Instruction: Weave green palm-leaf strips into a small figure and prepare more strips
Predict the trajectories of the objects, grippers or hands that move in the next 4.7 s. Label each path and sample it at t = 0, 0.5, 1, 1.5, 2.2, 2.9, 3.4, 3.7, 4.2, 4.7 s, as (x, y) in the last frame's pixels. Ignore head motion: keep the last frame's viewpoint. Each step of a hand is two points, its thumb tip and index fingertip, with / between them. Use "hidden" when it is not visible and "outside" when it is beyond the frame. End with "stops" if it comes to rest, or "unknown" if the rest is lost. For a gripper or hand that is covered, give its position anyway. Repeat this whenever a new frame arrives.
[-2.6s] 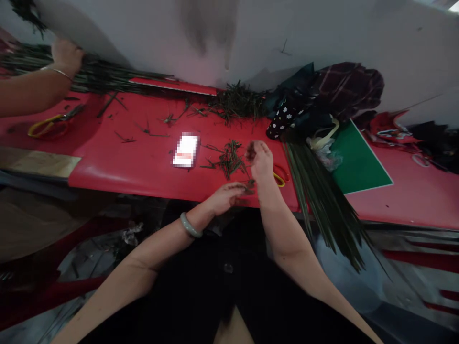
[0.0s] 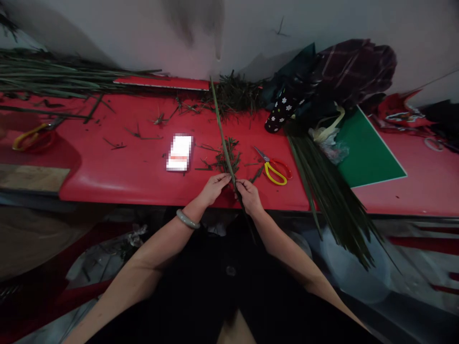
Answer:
long green palm leaf strip: (231, 172) (232, 173) (229, 169) (230, 171) (228, 167) (223, 170) (222, 167) (234, 164) (241, 170) (245, 164)
left hand: (232, 178)/(235, 179) (232, 178)/(235, 178) (232, 179)/(233, 181) (234, 180)/(234, 181) (233, 179)/(233, 183) (224, 167)/(222, 170) (225, 164)/(218, 176) (229, 174)/(225, 183) (235, 186)/(229, 194) (234, 183)/(229, 192)
right hand: (237, 183)/(235, 183) (238, 182)/(236, 183) (236, 184)/(234, 183) (234, 185)/(233, 183) (236, 182)/(233, 184) (231, 188)/(229, 186) (226, 184)/(223, 180) (229, 159)/(226, 160) (243, 155)/(238, 161) (258, 146)/(244, 151)

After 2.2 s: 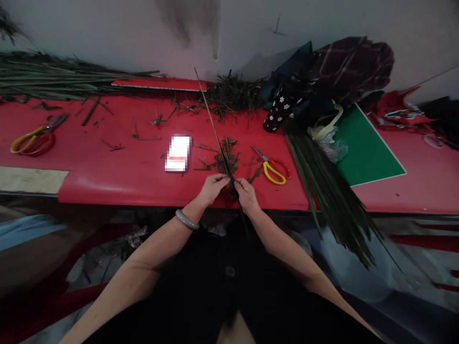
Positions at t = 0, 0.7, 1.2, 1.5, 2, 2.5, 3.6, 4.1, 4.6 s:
long green palm leaf strip: (227, 166) (221, 169) (219, 167) (231, 163) (239, 169) (242, 164) (246, 178) (254, 172) (238, 174)
left hand: (231, 178)/(231, 183) (222, 167)/(220, 170) (222, 164)/(216, 176) (227, 174)/(222, 183) (233, 185)/(227, 194) (232, 182)/(227, 191) (247, 177)/(250, 178) (252, 180)/(249, 187) (237, 182)/(236, 187)
right hand: (235, 182)/(231, 183) (229, 187)/(228, 185) (224, 184)/(221, 180) (226, 158)/(223, 160) (240, 154)/(236, 160) (254, 144)/(241, 150) (248, 168)/(242, 167) (258, 167)/(249, 169) (242, 166)/(243, 170)

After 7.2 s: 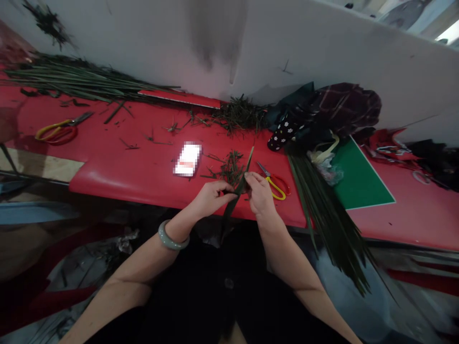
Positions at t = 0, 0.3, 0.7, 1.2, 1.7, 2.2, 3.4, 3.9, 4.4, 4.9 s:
long green palm leaf strip: (238, 191) (245, 193) (232, 187) (241, 189) (236, 181) (232, 179) (225, 177) (222, 172) (222, 160) (210, 155)
left hand: (235, 195)/(235, 195) (239, 205)/(238, 206) (232, 188)/(229, 189) (239, 204)/(234, 207) (235, 195)/(231, 200) (230, 189)/(226, 195) (227, 185)/(220, 195) (224, 177)/(218, 188) (227, 186)/(224, 190) (226, 183)/(225, 184)
right hand: (246, 173)/(246, 181) (249, 171)/(246, 176) (233, 189)/(234, 193) (244, 178)/(244, 182) (237, 187)/(238, 194) (232, 192)/(232, 195) (224, 204)/(225, 205) (223, 205)/(222, 206) (227, 198)/(225, 197) (228, 196)/(227, 200)

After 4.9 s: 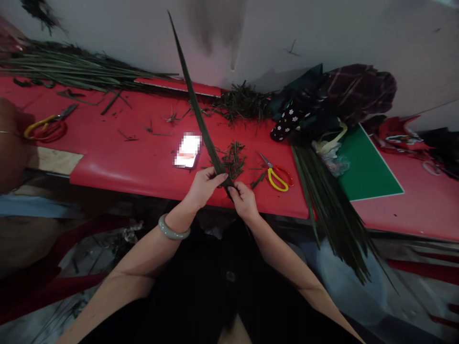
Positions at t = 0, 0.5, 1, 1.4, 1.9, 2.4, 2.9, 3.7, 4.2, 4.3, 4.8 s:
long green palm leaf strip: (209, 145) (211, 157) (202, 147) (196, 144) (185, 141) (180, 143) (182, 142) (248, 152) (260, 157) (259, 157) (245, 171)
left hand: (227, 174)/(226, 175) (218, 162)/(217, 166) (210, 155)/(208, 158) (205, 150)/(203, 154) (193, 143)/(191, 147) (182, 136)/(179, 141) (180, 135)/(183, 141) (221, 167)/(209, 182) (233, 176)/(223, 190) (235, 177)/(224, 190) (234, 182)/(222, 195)
right hand: (229, 188)/(228, 191) (226, 195)/(224, 196) (224, 200)/(224, 201) (227, 200)/(226, 203) (226, 204)/(226, 206) (230, 208)/(229, 211) (245, 194)/(240, 192) (247, 175)/(229, 165) (242, 161)/(236, 157) (246, 158)/(240, 154) (267, 149)/(267, 147)

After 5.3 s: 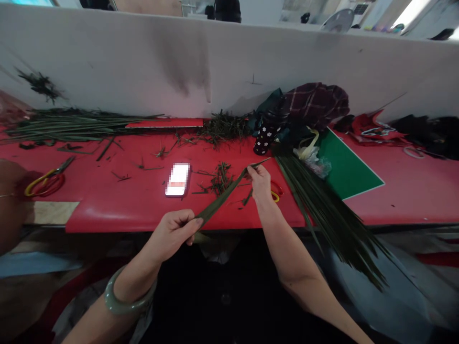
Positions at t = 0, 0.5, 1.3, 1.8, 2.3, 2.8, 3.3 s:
long green palm leaf strip: (214, 206) (209, 211) (218, 211) (225, 213) (221, 207) (204, 198) (212, 191)
scissors with yellow and red handles: (275, 193) (275, 193) (275, 193) (275, 193) (275, 193) (261, 188) (243, 223)
left hand: (202, 219)/(192, 235) (199, 221)/(197, 226) (216, 208)/(213, 217) (222, 214)/(217, 223) (215, 210)/(210, 221) (199, 203)/(200, 211) (206, 198)/(208, 201)
right hand: (249, 168)/(249, 168) (247, 174)/(248, 173) (246, 182)/(247, 181) (243, 191)/(242, 192) (246, 185)/(242, 186) (264, 192)/(265, 184) (241, 230)/(240, 209)

